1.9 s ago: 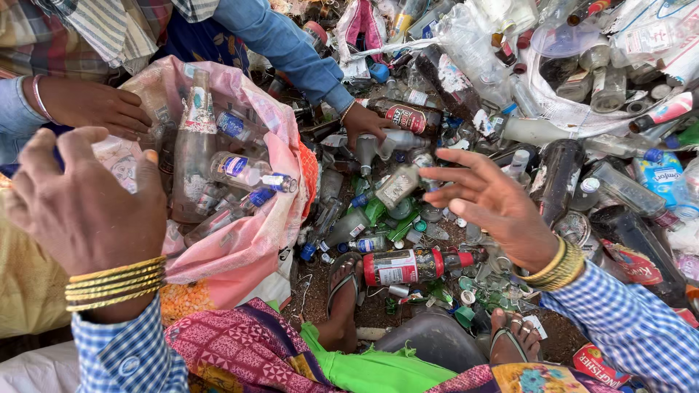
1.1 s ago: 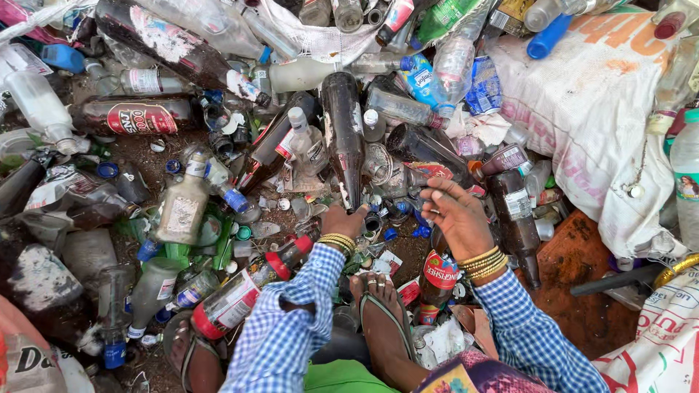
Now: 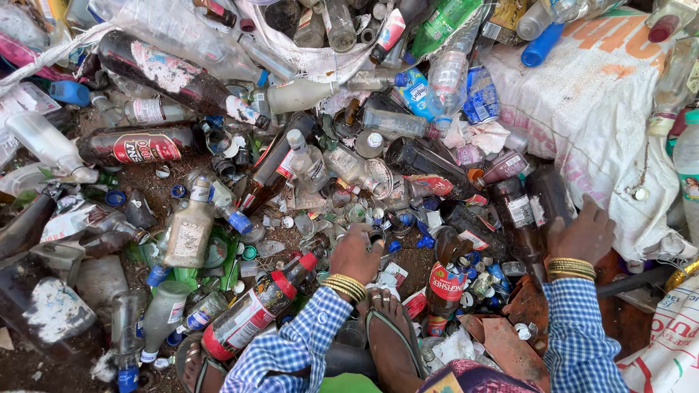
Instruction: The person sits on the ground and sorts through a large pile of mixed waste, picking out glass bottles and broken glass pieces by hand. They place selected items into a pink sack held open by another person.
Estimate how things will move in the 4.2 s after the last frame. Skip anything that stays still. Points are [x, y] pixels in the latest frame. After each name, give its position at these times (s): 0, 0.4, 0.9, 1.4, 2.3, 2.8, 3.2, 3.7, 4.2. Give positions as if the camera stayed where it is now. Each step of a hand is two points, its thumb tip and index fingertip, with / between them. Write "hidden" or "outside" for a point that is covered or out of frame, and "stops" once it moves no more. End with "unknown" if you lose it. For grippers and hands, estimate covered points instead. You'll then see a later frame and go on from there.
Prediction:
brown beer bottle with torn white label: [553, 202] [554, 229] stops
frosted glass bottle with white cap: [308, 165] [310, 177] [302, 207] [309, 232] [289, 245] [288, 249] [284, 229] [305, 253] [281, 243]
flat clear bottle with white label: hidden hidden hidden hidden [320, 209] [321, 209] [325, 218] [347, 264] [321, 251]
small clear bottle with worn label: [349, 166] [349, 166] [349, 166] [349, 166] [349, 166] [349, 166] [349, 166] [343, 167] [364, 173]
left hand: [380, 244]/[367, 228] [300, 162]/[291, 142] [305, 234]/[279, 232] [317, 256]/[336, 251] [303, 258]/[295, 246] [271, 250]/[269, 233] [295, 249]/[283, 223] [272, 244]/[318, 229] [249, 239]/[290, 217]
right hand: [556, 219]/[584, 200] [391, 177]/[381, 149] [382, 184]/[376, 172] [323, 274]/[316, 261] [363, 215]/[361, 195] [359, 220]/[360, 204] [339, 222]/[346, 205] [356, 183]/[358, 180] [387, 166]/[393, 157]

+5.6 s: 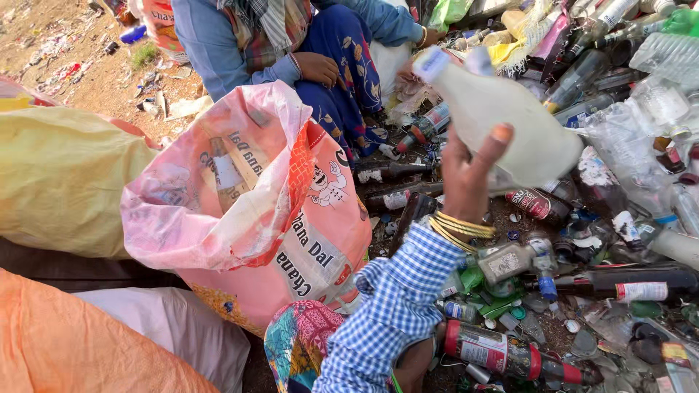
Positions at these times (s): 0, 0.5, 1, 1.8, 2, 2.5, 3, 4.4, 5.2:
frosted glass bottle with white cap: [508, 122] [248, 159] hidden hidden hidden hidden hidden hidden hidden
pink Chana Dal sack: [249, 207] [249, 207] [254, 215] [329, 206] [335, 239] [330, 249] stops
flat beige glass bottle: [508, 262] [508, 262] [508, 262] [508, 262] [508, 262] [526, 267] [533, 311] outside outside
small clear bottle with blue cap: hidden hidden hidden hidden hidden [504, 260] [504, 260] [504, 260] [689, 357]
left hand: [496, 135]/[488, 121] [265, 157]/[240, 166] [341, 216]/[322, 205] [381, 245]/[344, 211] [408, 272]/[383, 228] [529, 291]/[517, 258] [555, 321]/[537, 296] [624, 338]/[617, 323] [644, 386]/[634, 376]

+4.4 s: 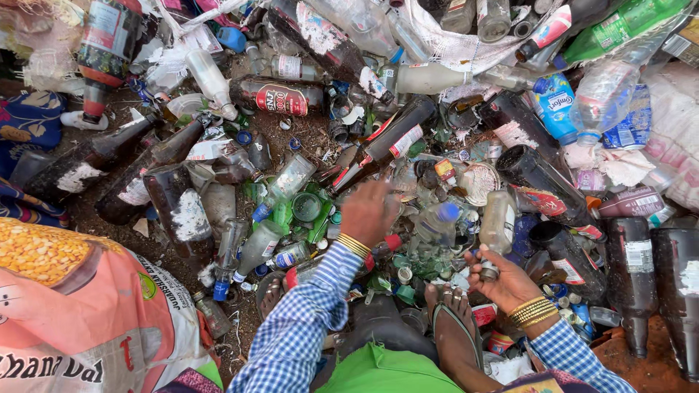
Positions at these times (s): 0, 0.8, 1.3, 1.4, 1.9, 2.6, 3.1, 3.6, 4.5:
flat beige glass bottle: [497, 226] [485, 219] [520, 227] [526, 231] [515, 220] [422, 311] [461, 218] [414, 186] hidden
small clear bottle with blue cap and blue label: [329, 173] [329, 173] [329, 173] [408, 190] [431, 227] [434, 197] [392, 166] [351, 140] hidden
small clear bottle with blue cap: [286, 183] [433, 186] [492, 253] [498, 257] [500, 255] [445, 238] [404, 225] [363, 215] hidden
left hand: [392, 204]/[383, 194] [420, 226]/[414, 219] [457, 241]/[432, 230] [436, 219]/[408, 202] [434, 240]/[435, 220] [415, 214]/[468, 231] [363, 205]/[412, 186] [314, 200]/[364, 164] outside
right hand: [485, 250]/[481, 258] [489, 246]/[472, 252] [515, 253]/[494, 252] [521, 255]/[499, 255] [513, 264]/[489, 258] [461, 325]/[453, 283] [448, 276]/[460, 266] [461, 275]/[464, 255] [407, 299]/[405, 299]

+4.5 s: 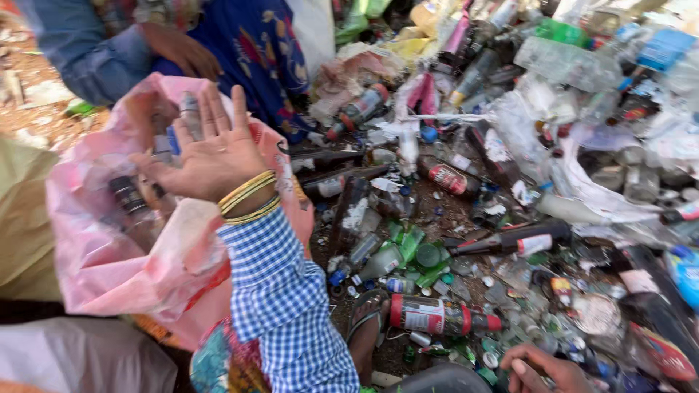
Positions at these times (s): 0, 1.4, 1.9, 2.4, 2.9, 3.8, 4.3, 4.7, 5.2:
brown Kingfisher beer bottle: [519, 240] [511, 262] [482, 283] [516, 290] [503, 286] stops
frosted glass bottle with white label: [568, 210] [568, 210] [586, 217] [565, 256] [519, 291] [502, 222] [128, 171] hidden hidden
slim clear bottle with blue cap: [686, 236] [686, 236] [685, 236] [684, 236] [683, 237] [549, 229] [202, 171] hidden hidden
left hand: [125, 158]/[173, 116] [477, 279]/[489, 247] [444, 314]/[449, 287] [491, 315]/[494, 269] [517, 320]/[487, 280] [460, 222]/[512, 223] [116, 158]/[142, 145] [274, 135]/[217, 109] [523, 249]/[505, 218]
right hand: [515, 362]/[509, 366] [692, 279]/outside [587, 241]/[606, 224] [562, 281]/[579, 293] [668, 268]/[672, 257] [620, 305]/[602, 277] [576, 305]/[559, 283] [557, 350]/[532, 325] [616, 377]/[600, 371]

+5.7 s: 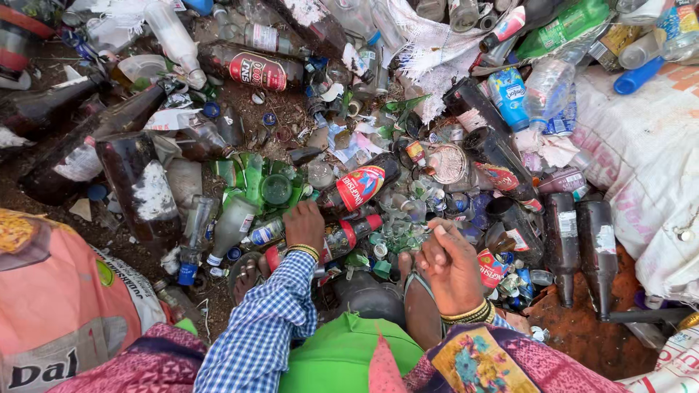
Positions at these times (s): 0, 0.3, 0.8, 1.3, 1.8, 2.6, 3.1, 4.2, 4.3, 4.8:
brown Kingfisher beer bottle: [355, 188] [352, 188] [329, 202] [324, 205] [353, 201] [636, 216] [643, 216] stops
dark bottle with red bands: [333, 240] [333, 240] [316, 253] [374, 231] [378, 229] [576, 267] [605, 319] stops
broken brown Kingfisher bottle: [490, 267] [490, 267] [490, 267] [490, 267] [490, 267] [490, 267] [490, 267] [499, 284] [532, 290] [578, 297]
left hand: [315, 219]/[307, 205] [304, 234]/[290, 218] [313, 219]/[308, 189] [313, 218]/[302, 187] [345, 244]/[354, 206] [330, 256]/[316, 211] [326, 279]/[317, 230] [314, 293]/[313, 248] [323, 289]/[322, 242] [326, 289]/[323, 245]
right hand: [444, 229]/[434, 225] [425, 211]/[416, 209] [369, 238]/[362, 226] [380, 241]/[384, 219] [360, 249]/[370, 206] [663, 297]/[675, 306] [656, 337]/[684, 342] [501, 288]/[513, 286] [534, 296]/[549, 299] [603, 278]/[637, 269]

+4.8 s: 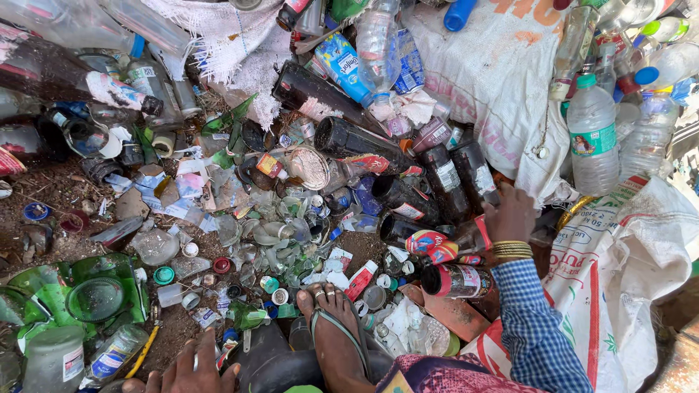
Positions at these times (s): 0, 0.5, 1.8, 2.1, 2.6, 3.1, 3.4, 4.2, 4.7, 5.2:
broken brown Kingfisher bottle: [470, 237] [471, 216] stops
dark beer bottle with torn red label: [360, 147] [340, 140] [482, 170] stops
flat dirty clear glass bottle: [344, 171] hidden [312, 153] [305, 226] [190, 313] [191, 314] [163, 298] [202, 314] [201, 315] [207, 318]
brown beer bottle with pinkish label: [319, 98] [319, 98] [319, 98] [319, 98] [317, 106] [312, 129] [370, 183] [528, 186] stops
small translucent plastic bottle: hidden hidden [380, 150] [380, 150] [380, 150] [380, 150] [376, 154] [368, 162] [361, 162] [374, 158]
left hand: [237, 372]/[211, 329] [231, 367]/[204, 330] [246, 345]/[225, 321] [260, 321]/[239, 303] [175, 302]/[184, 294] [233, 304]/[250, 292] [290, 295]/[308, 285] [222, 321]/[200, 297] [224, 324]/[205, 295] [228, 326]/[204, 303]
right hand: [484, 204]/[504, 184] [342, 169]/[345, 113] [315, 180]/[323, 158] [301, 247]/[307, 219] [340, 150]/[349, 128] [343, 187]/[358, 176] [410, 249]/[398, 260] [346, 182]/[353, 151] [375, 185]/[375, 165] [373, 182]/[376, 152]

